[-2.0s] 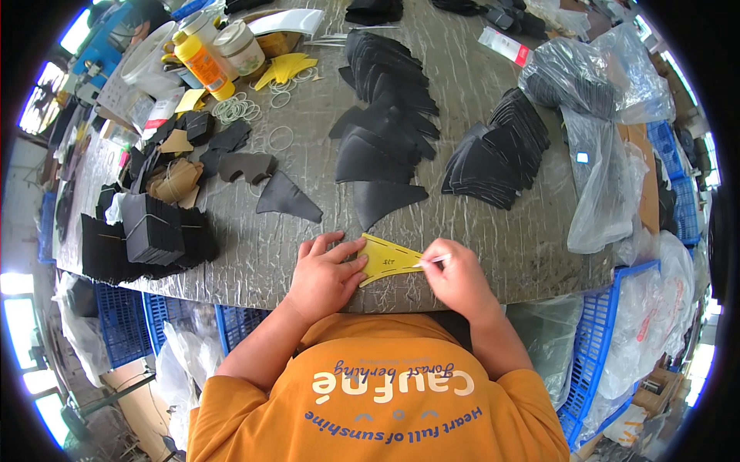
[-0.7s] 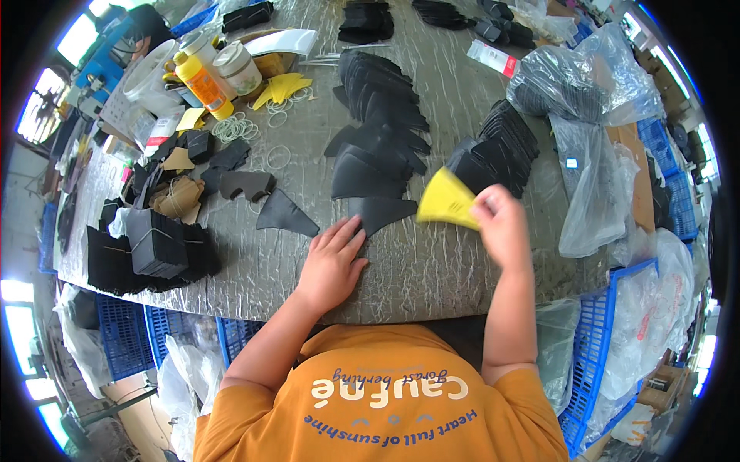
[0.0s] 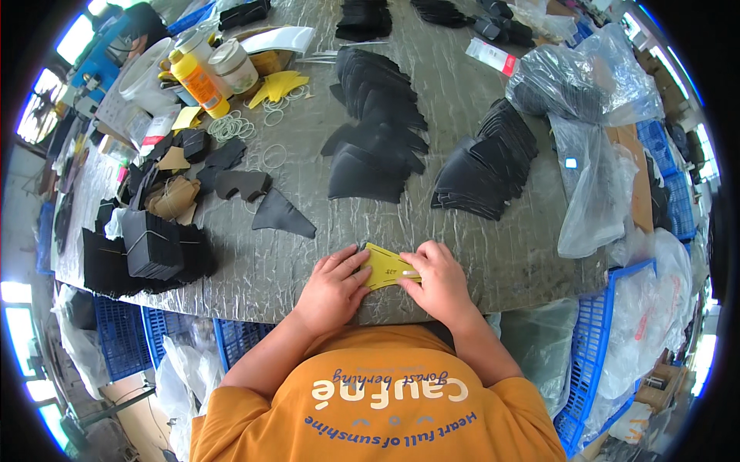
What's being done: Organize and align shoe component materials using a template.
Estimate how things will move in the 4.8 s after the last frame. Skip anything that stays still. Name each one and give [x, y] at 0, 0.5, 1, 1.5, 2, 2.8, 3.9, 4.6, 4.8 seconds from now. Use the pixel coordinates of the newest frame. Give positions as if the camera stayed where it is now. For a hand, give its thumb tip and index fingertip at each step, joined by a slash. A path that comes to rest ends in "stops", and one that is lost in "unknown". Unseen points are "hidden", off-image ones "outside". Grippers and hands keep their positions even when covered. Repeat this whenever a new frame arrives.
yellow card template: [385, 267] [384, 268] [383, 267] [379, 267] [379, 266] [386, 269] [382, 268] [433, 214] [392, 257]
white marking pen: [410, 274] [408, 281] [407, 280] [408, 276] [403, 280] [430, 261] [405, 260] [419, 256] [423, 254]
black leather piece: [363, 178] [363, 178] [363, 178] [363, 178] [363, 178] [363, 178] [363, 178] [378, 208] [365, 264]
left hand: [364, 293]/[369, 270] [358, 294]/[365, 272] [356, 293]/[364, 272] [354, 288]/[363, 274] [356, 286]/[365, 274] [353, 286]/[363, 274] [349, 275]/[359, 260] [341, 235]/[348, 216] [359, 304]/[365, 294]
right hand: [404, 276]/[403, 259] [400, 286]/[400, 261] [399, 287]/[399, 262] [390, 279]/[396, 279] [387, 284]/[393, 282] [417, 266]/[421, 266] [406, 266]/[406, 256] [454, 227]/[459, 227] [411, 258]/[412, 249]

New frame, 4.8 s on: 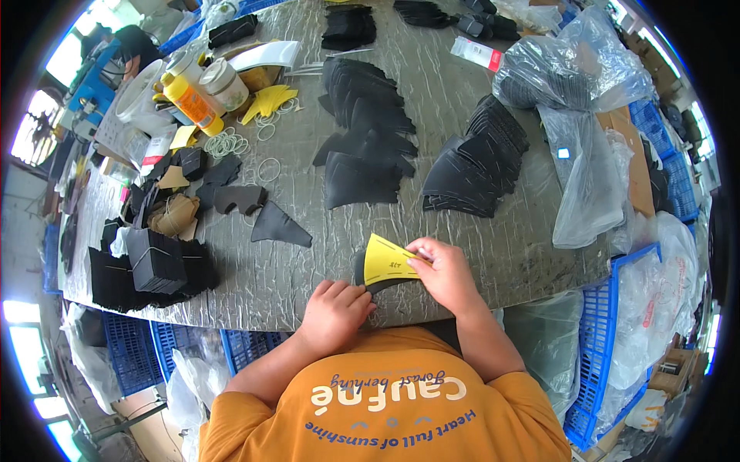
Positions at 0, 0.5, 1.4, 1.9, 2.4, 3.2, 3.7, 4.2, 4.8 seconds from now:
yellow card template: [388, 261] [379, 272] [379, 273] [379, 273] [375, 274] [382, 277] [378, 277] [374, 276] [385, 271]
white marking pen: [419, 256] [407, 282] [411, 279] [410, 280] [401, 282] [417, 269] [409, 258] [381, 253] [432, 262]
left hand: [359, 309]/[365, 299] [358, 300]/[361, 281] [355, 294]/[363, 278] unknown
right hand: [407, 261]/[408, 252] [402, 288]/[396, 264] [403, 288]/[396, 265] [402, 288]/[397, 264] [385, 283]/[392, 284] [410, 269]/[417, 268] [396, 262]/[401, 261] [371, 256]/[377, 255] [423, 260]/[428, 258]

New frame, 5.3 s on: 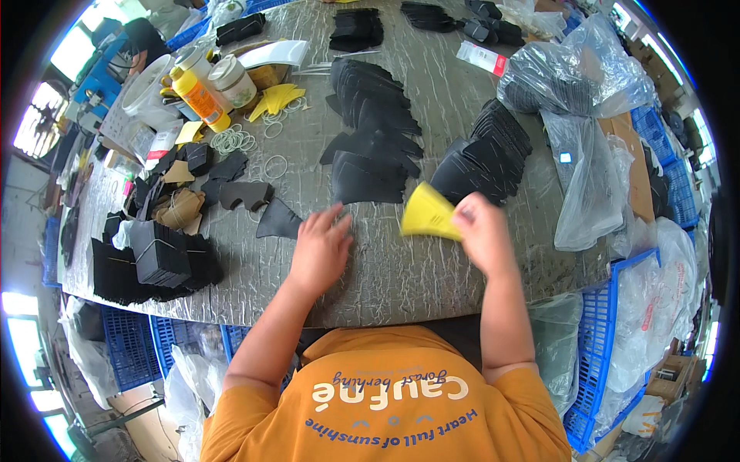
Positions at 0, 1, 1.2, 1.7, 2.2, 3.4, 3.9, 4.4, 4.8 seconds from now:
yellow card template: [430, 215] [393, 267] [395, 264] [395, 264] [394, 266] [397, 265] [399, 267] [398, 256] [543, 170]
white marking pen: [429, 268] [415, 280] [419, 276] [417, 276] [419, 277] [434, 257] [437, 260] [426, 250] [421, 258]
left hand: [348, 245]/[351, 220] [368, 295]/[375, 274] [369, 292]/[376, 272] [368, 285]/[376, 267] [366, 282]/[376, 267] [366, 280]/[376, 266] [367, 281]/[376, 267] [362, 267]/[372, 249] [337, 197]/[343, 180]
right hand: [451, 218]/[455, 213] [411, 289]/[411, 263] [412, 285]/[411, 263] [411, 285]/[412, 261] [411, 286]/[412, 262] [428, 258]/[433, 257] [432, 261]/[437, 261] [423, 255]/[426, 247] [549, 193]/[552, 194]

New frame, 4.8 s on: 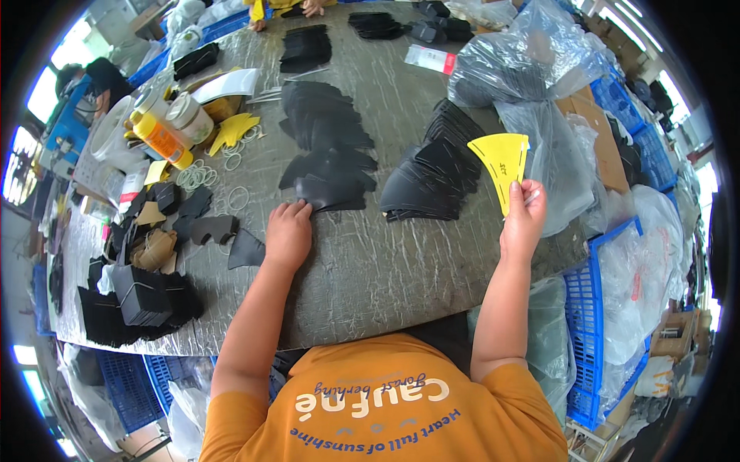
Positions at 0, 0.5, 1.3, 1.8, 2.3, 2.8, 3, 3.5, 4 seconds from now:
yellow card template: [502, 162] [357, 284] [354, 286] [355, 286] [349, 281] [355, 286] stops
white marking pen: [390, 268] [385, 278] [382, 291] [383, 291] [364, 298] [381, 288] [404, 273] [379, 267] [377, 276]
black leather piece: [327, 193] [333, 285] hidden hidden hidden hidden hidden hidden hidden
left hand: [302, 219]/[306, 202] [334, 324]/[337, 315] [337, 313]/[336, 294] [334, 312]/[336, 294] stops
right hand: [510, 184]/[514, 184] [377, 283]/[374, 275] [377, 299]/[371, 278] [377, 300]/[369, 276] [353, 302]/[359, 299] [371, 291]/[378, 289] [398, 274]/[402, 271] [370, 272]/[375, 271] [376, 279]/[376, 269]

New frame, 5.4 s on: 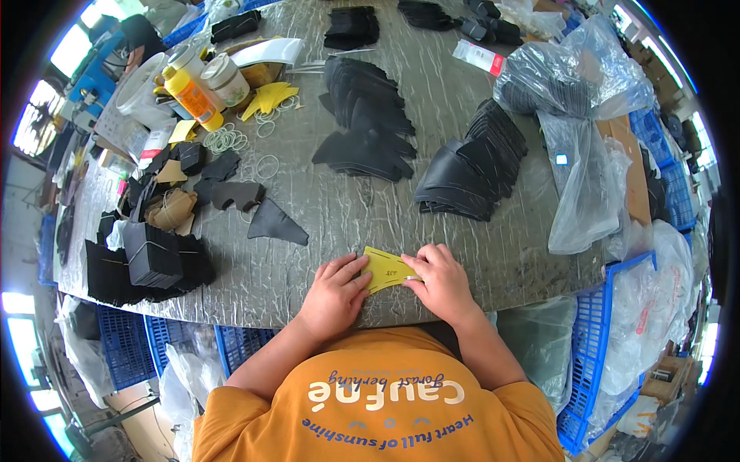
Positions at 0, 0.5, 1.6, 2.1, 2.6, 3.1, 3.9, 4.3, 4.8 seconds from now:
yellow card template: [386, 269] [387, 270] [383, 270] [380, 273] [388, 270] [475, 181] [378, 265] stops
white marking pen: [413, 278] [414, 276] [413, 275] [393, 253] [444, 254] [512, 200] [406, 259] [403, 275] [404, 275]
black leather piece: [364, 156] [364, 156] [364, 156] [364, 156] [364, 156] [364, 156] [353, 261] hidden hidden
left hand: [361, 296]/[369, 276] [360, 296]/[368, 279] [359, 293]/[369, 280] [358, 292]/[368, 280] [356, 290]/[366, 279] [341, 200]/[351, 183] [352, 307]/[352, 288] [355, 294]/[358, 275] [351, 288]/[357, 273]
right hand: [406, 284]/[402, 260] [407, 282]/[405, 263] [402, 278]/[410, 277] [382, 255]/[386, 253] [436, 257]/[438, 252] [500, 196]/[507, 194] [400, 265]/[398, 255] [396, 282]/[394, 260] [396, 281]/[395, 260]

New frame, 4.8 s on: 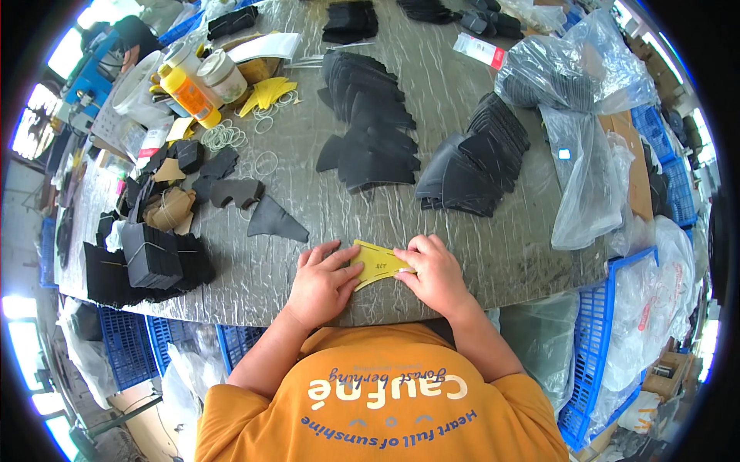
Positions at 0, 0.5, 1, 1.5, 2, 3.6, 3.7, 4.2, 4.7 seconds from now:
yellow card template: [377, 263] [371, 261] [375, 256] [381, 262] [377, 262] [470, 173] [514, 159] [440, 234] [377, 264]
white marking pen: [406, 270] [397, 269] [375, 281] [430, 258] [409, 265] hidden hidden hidden [404, 268]
black leather piece: hidden hidden hidden hidden hidden [376, 166] [379, 165] [387, 252] [410, 238]
left hand: [352, 285]/[358, 269] [354, 283]/[360, 269] [354, 283]/[360, 269] [352, 283]/[358, 270] [353, 283]/[359, 270] [353, 239]/[358, 219] [357, 204]/[361, 184] [348, 263]/[361, 252] [358, 294]/[362, 273]
right hand: [398, 277]/[397, 255] [386, 270]/[391, 270] [365, 286]/[372, 281] [420, 260]/[428, 257] [400, 269]/[407, 267] [500, 184]/[504, 185] [541, 181]/[545, 185] [475, 249]/[479, 246] [400, 271]/[403, 264]

